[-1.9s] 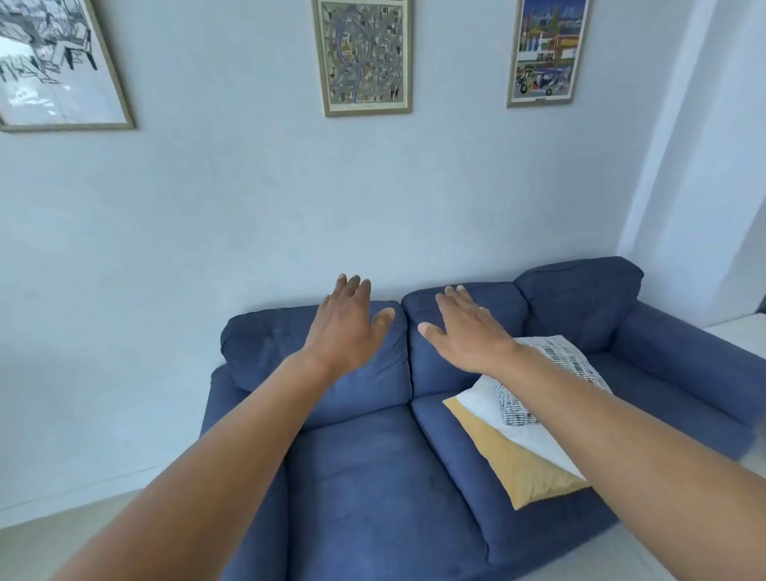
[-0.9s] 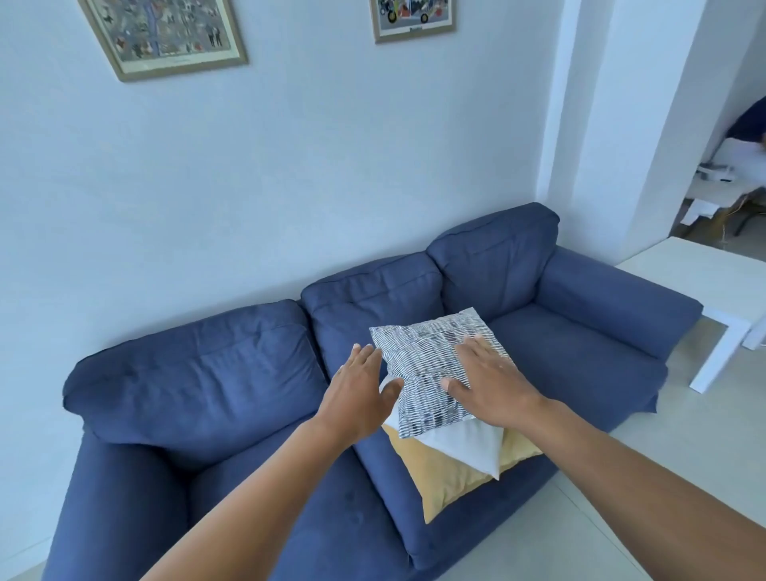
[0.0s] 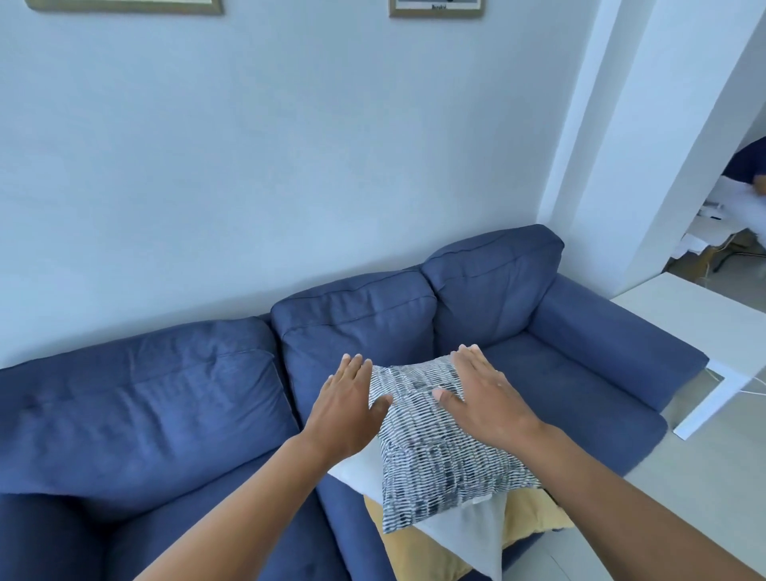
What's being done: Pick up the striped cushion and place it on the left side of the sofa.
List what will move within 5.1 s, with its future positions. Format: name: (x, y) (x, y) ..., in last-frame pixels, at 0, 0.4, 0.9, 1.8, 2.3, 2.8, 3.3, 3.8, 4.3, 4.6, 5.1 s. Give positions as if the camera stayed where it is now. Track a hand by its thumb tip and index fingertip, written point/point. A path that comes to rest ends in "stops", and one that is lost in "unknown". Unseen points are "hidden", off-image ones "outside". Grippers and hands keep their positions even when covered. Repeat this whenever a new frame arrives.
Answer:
black-and-white striped cushion: (440, 436) (440, 436) (440, 436) (446, 425) (429, 419) (358, 479) outside (142, 562) (162, 520) (161, 503) (150, 462)
left hand: (389, 389)/(367, 353) (419, 356)/(394, 335) (409, 376)/(386, 362) (415, 419)/(398, 426) (392, 420)/(391, 428) (293, 505)/(295, 512) outside outside/(21, 577) (38, 525)/(69, 525) (56, 506)/(76, 503) (35, 472)/(55, 470)
right hand: (440, 383)/(454, 349) (465, 348)/(471, 322) (451, 358)/(454, 337) (467, 386)/(485, 385) (447, 368)/(450, 373) (374, 412)/(378, 424) (233, 514)/(231, 515) (208, 455)/(196, 477) (223, 440)/(216, 458) (209, 431)/(210, 447) (202, 387)/(201, 396)

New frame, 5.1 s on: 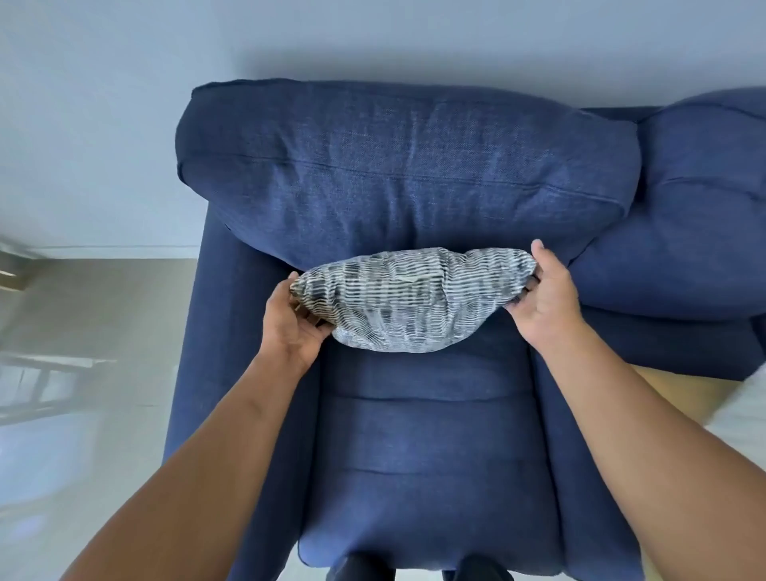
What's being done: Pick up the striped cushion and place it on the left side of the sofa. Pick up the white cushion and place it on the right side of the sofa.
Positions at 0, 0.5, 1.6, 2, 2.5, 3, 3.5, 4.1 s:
black-and-white striped cushion: (410, 302) (403, 294) (398, 311) (383, 299) stops
left hand: (303, 276)/(321, 279) (324, 265)/(321, 261) (306, 282)/(309, 288) (316, 376)/(322, 367) (401, 401)/(397, 360) outside/(617, 488) outside outside
right hand: (526, 243)/(510, 252) (475, 264)/(482, 260) (484, 286)/(485, 280) (477, 345)/(487, 329) (550, 412)/(576, 365) outside outside outside

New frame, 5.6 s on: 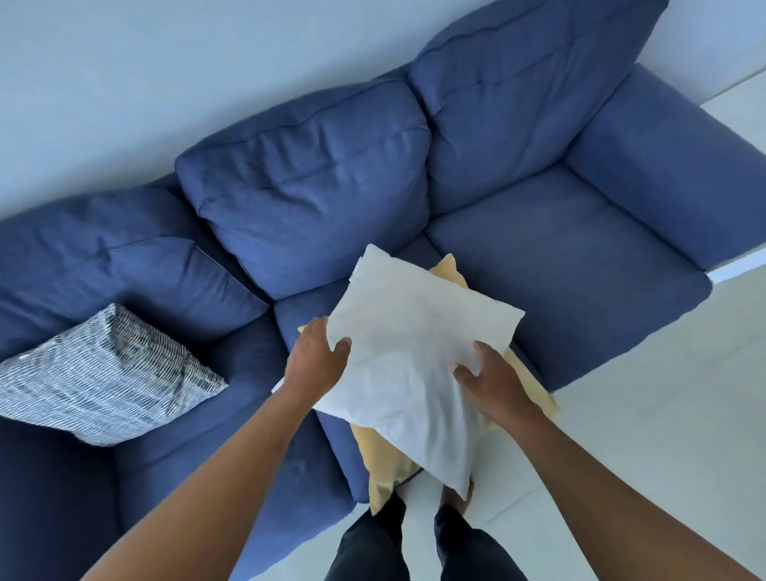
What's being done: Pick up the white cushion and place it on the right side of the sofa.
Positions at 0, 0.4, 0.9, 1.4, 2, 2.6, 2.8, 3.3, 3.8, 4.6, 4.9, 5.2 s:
white cushion: (409, 357) (410, 358) (465, 358) (623, 319) (653, 198) (600, 165) (597, 157) (551, 129) (522, 144) stops
left hand: (344, 337)/(332, 331) (371, 325)/(352, 328) (401, 349)/(402, 350) (567, 305)/(553, 300) (609, 186)/(589, 169) (582, 174)/(553, 167) (589, 157)/(554, 161) (533, 141)/(516, 140) (505, 148)/(489, 152) (531, 155)/(533, 150) (561, 159)/(541, 165) (579, 190)/(546, 194)
right hand: (458, 363)/(473, 347) (458, 351)/(470, 370) (538, 321)/(544, 317) (765, 290)/(763, 278) outside (688, 111)/(677, 110) (676, 103)/(665, 102) (613, 92)/(611, 85) (569, 111)/(572, 107) (610, 107)/(614, 115) (629, 106)/(613, 113) (636, 131)/(610, 124)

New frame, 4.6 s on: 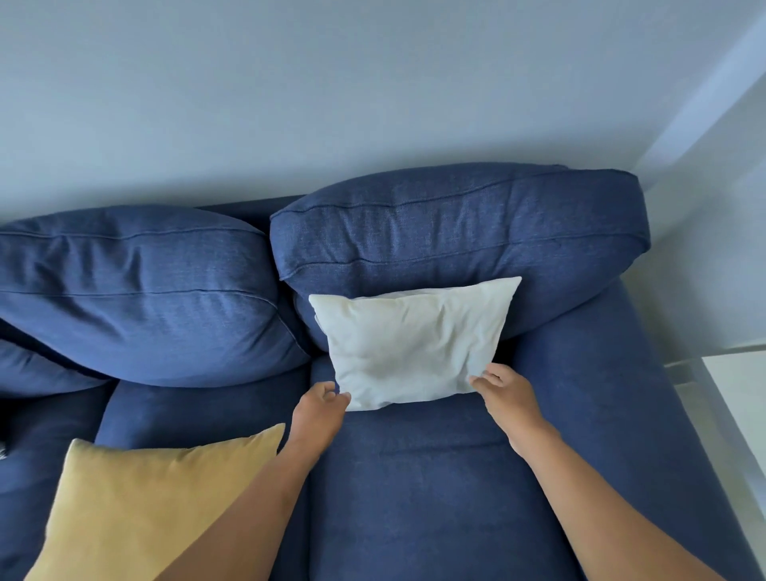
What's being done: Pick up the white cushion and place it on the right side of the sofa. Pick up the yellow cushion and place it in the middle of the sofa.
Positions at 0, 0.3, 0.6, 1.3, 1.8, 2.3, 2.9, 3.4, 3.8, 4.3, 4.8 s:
yellow cushion: (150, 521) (150, 521) (150, 521) (150, 521) (150, 521) (150, 521) (150, 521) (150, 521) (175, 546) (158, 554) (86, 575)
left hand: (344, 396)/(341, 395) (332, 445)/(325, 428) (262, 544)/(251, 506) outside outside outside outside outside outside outside outside
right hand: (470, 380)/(477, 388) (447, 417)/(452, 400) (373, 500)/(387, 444) outside outside outside outside outside outside outside outside

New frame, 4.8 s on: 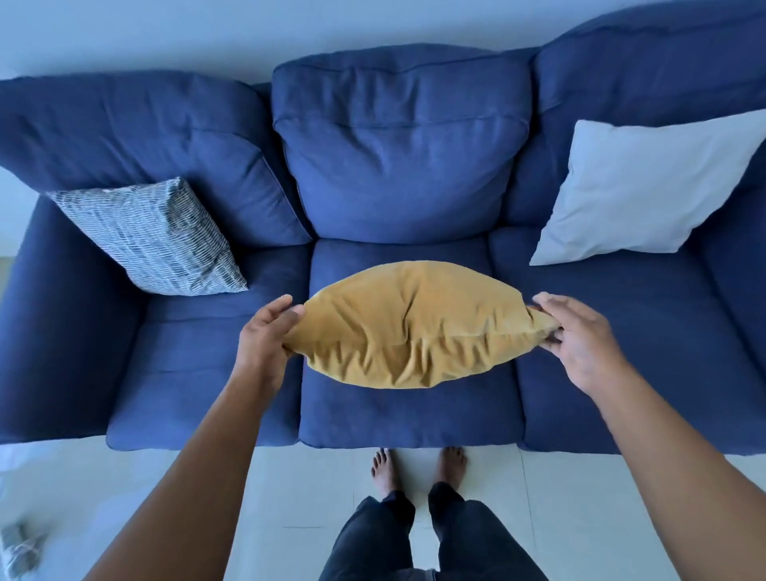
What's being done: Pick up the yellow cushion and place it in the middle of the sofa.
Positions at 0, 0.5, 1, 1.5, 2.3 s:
yellow cushion: (415, 325) (410, 316) (399, 238) (385, 222) (380, 213)
left hand: (303, 312)/(295, 300) (325, 316)/(308, 322) (303, 195)/(297, 211) (313, 206)/(309, 217) (320, 215)/(306, 215)
right hand: (541, 300)/(534, 300) (501, 289)/(510, 292) (494, 175)/(501, 193) (461, 193)/(464, 204) (449, 215)/(459, 212)

